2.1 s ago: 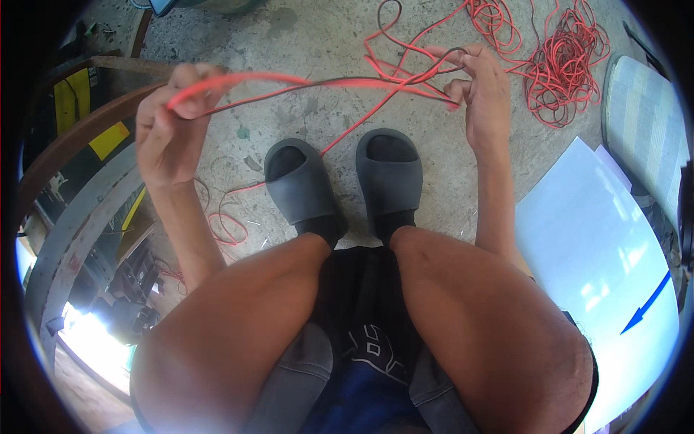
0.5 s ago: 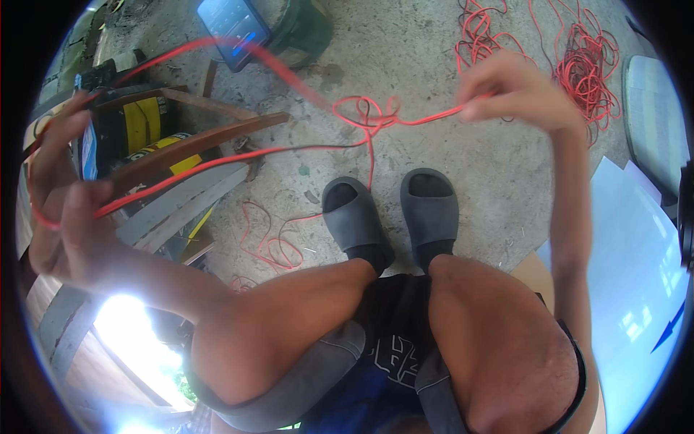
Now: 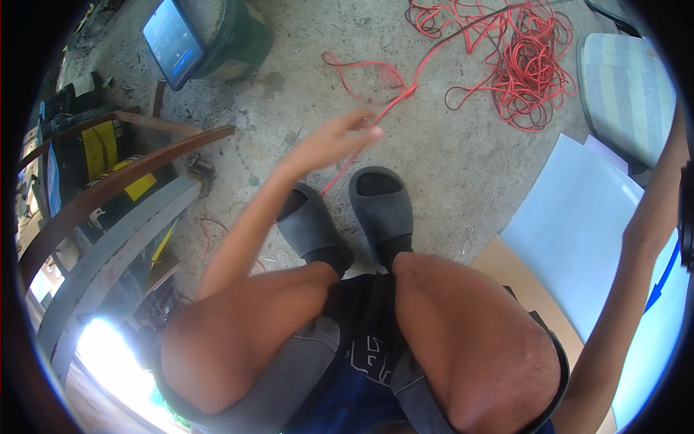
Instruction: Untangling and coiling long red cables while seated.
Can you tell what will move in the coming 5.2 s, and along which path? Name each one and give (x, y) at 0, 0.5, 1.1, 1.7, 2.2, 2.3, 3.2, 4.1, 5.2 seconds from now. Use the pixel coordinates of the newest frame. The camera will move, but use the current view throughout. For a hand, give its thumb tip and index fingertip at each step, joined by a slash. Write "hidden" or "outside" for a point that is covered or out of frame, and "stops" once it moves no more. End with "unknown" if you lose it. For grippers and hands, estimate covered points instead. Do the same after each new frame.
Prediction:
long red and black cable: (356, 114) (380, 108) (352, 57) (399, 68) (346, 58) (299, 115) (302, 185) (378, 123) (380, 104)
left hand: (374, 124)/(371, 117) (357, 114)/(361, 120) (226, 134)/(214, 161) (198, 214)/(199, 225) (198, 263)/(191, 259) (210, 259)/(195, 244) (299, 199)/(295, 163) (342, 153)/(333, 132) (188, 243)/(182, 250)

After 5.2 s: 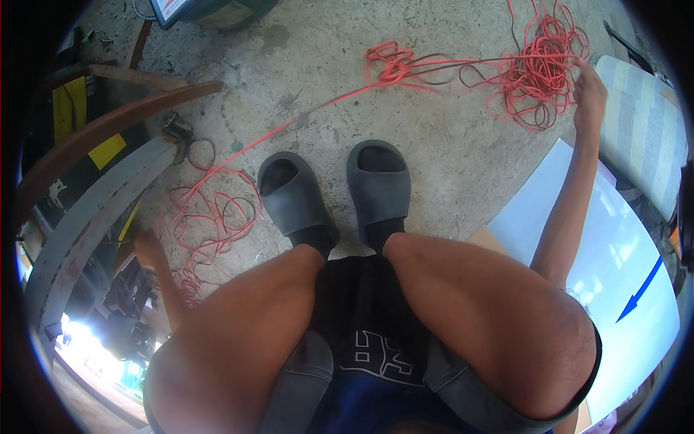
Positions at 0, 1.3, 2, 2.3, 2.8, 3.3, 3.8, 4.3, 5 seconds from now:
long red and black cable: (393, 71) (392, 81) (347, 79) (356, 78) (338, 71) (336, 91) (302, 95) (305, 93) (302, 77)
left hand: (152, 226)/(146, 234) (303, 124)/(307, 113) (281, 120)/(271, 100) (318, 110)/(312, 99) (244, 117)/(240, 111) (182, 196)/(179, 195) (178, 201)/(179, 192) (183, 184)/(188, 185) (235, 161)/(227, 152)
right hand: (578, 61)/(569, 57) (428, 54)/(431, 70) (408, 93)/(389, 62) (414, 47)/(413, 26) (509, 41)/(499, 30) unknown

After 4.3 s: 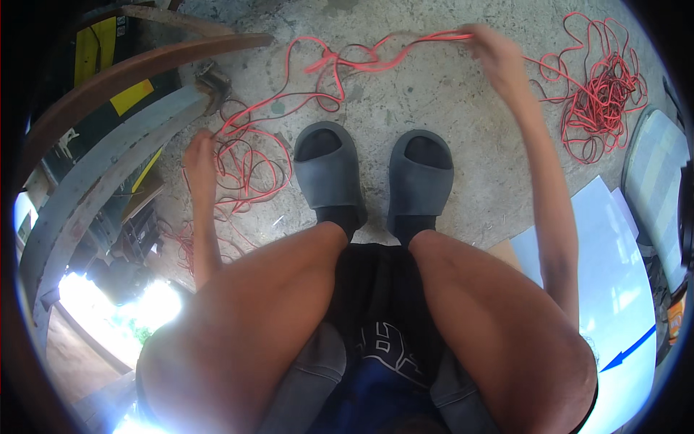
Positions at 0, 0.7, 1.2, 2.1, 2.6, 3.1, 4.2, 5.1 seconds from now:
long red and black cable: (363, 65) (362, 47) (364, 85) (316, 88) (377, 98) (401, 104) (401, 88) (402, 94)
left hand: (209, 138)/(215, 139) (270, 121)/(263, 110) (209, 135)/(209, 125) (250, 119)/(259, 121) (176, 136)/(180, 142) (207, 186)/(208, 186) (359, 89)/(366, 77) (367, 95)/(366, 82)
right hand: (463, 54)/(466, 26) (518, 18)/(520, 10) unknown

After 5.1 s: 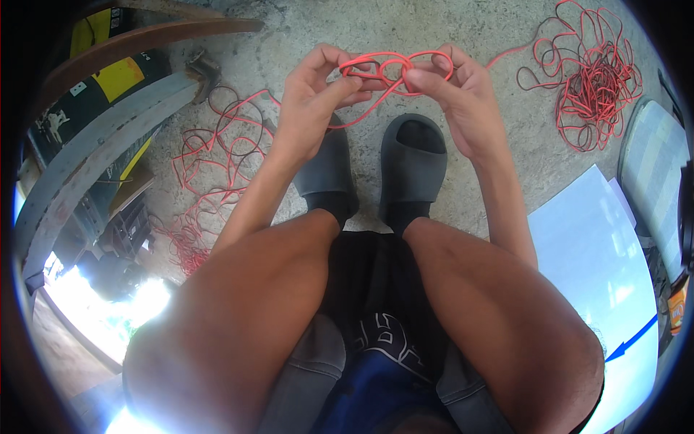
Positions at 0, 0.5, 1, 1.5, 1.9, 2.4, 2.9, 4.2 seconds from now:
long red and black cable: (393, 72) (407, 80) (411, 80) (406, 74) (412, 64) (402, 85) (410, 82) (399, 87)
left hand: (357, 74)/(356, 62) (362, 77)/(367, 52) (402, 97)/(406, 71) (388, 93)/(390, 74) (353, 72)/(350, 70) (378, 113)/(368, 100) (367, 134)/(367, 127) (396, 44)/(401, 52)
right hand: (415, 73)/(437, 72) (434, 74)/(450, 71) (417, 85)/(437, 68) (415, 75)/(427, 47) (420, 65)/(427, 61) (414, 83)/(414, 76) (439, 74)/(434, 65) (460, 40)/(440, 38)

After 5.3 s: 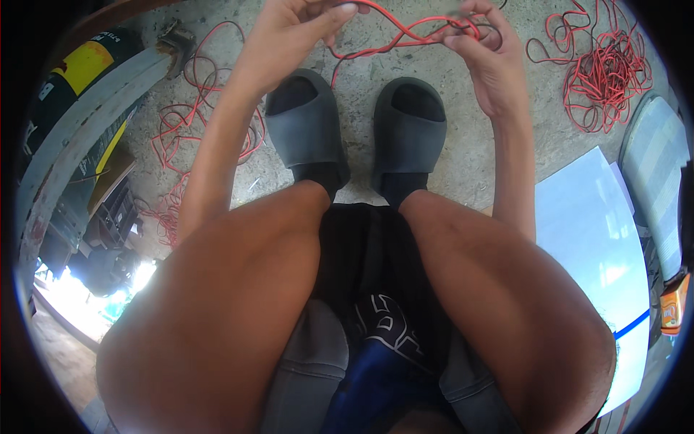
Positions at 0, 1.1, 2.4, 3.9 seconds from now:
long red and black cable: (412, 35) (427, 43) (473, 29) (538, 76)
left hand: (354, 9)/(361, 10) (327, 32)/(330, 19) (394, 48)/outside (522, 84)/(523, 73)
right hand: (456, 23)/(463, 12) (479, 26)/(482, 17) (491, 49)/(474, 63) (526, 84)/(511, 72)

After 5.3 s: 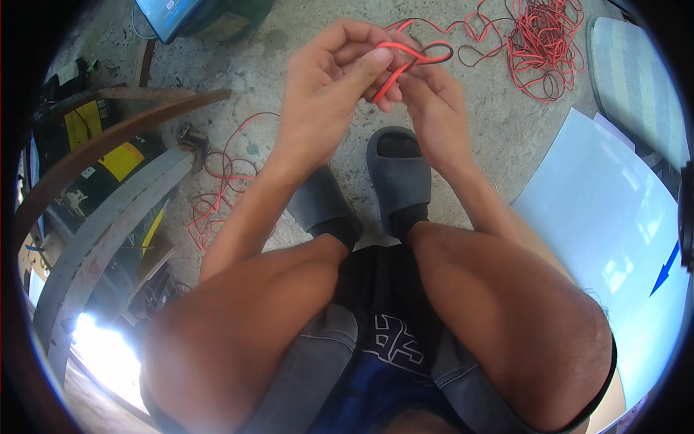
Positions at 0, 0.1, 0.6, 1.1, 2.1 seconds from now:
long red and black cable: (407, 60) (416, 58) (489, 69) (544, 43) (603, 80)
left hand: (388, 53)/(391, 43) (398, 57)/(398, 47) (461, 95)/(458, 70) (541, 109)/(516, 110) (438, 61)/(418, 68)
right hand: (397, 75)/(379, 57) (409, 60)/(402, 33) (463, 55)/(523, 27) (550, 6)/(560, 16) unknown

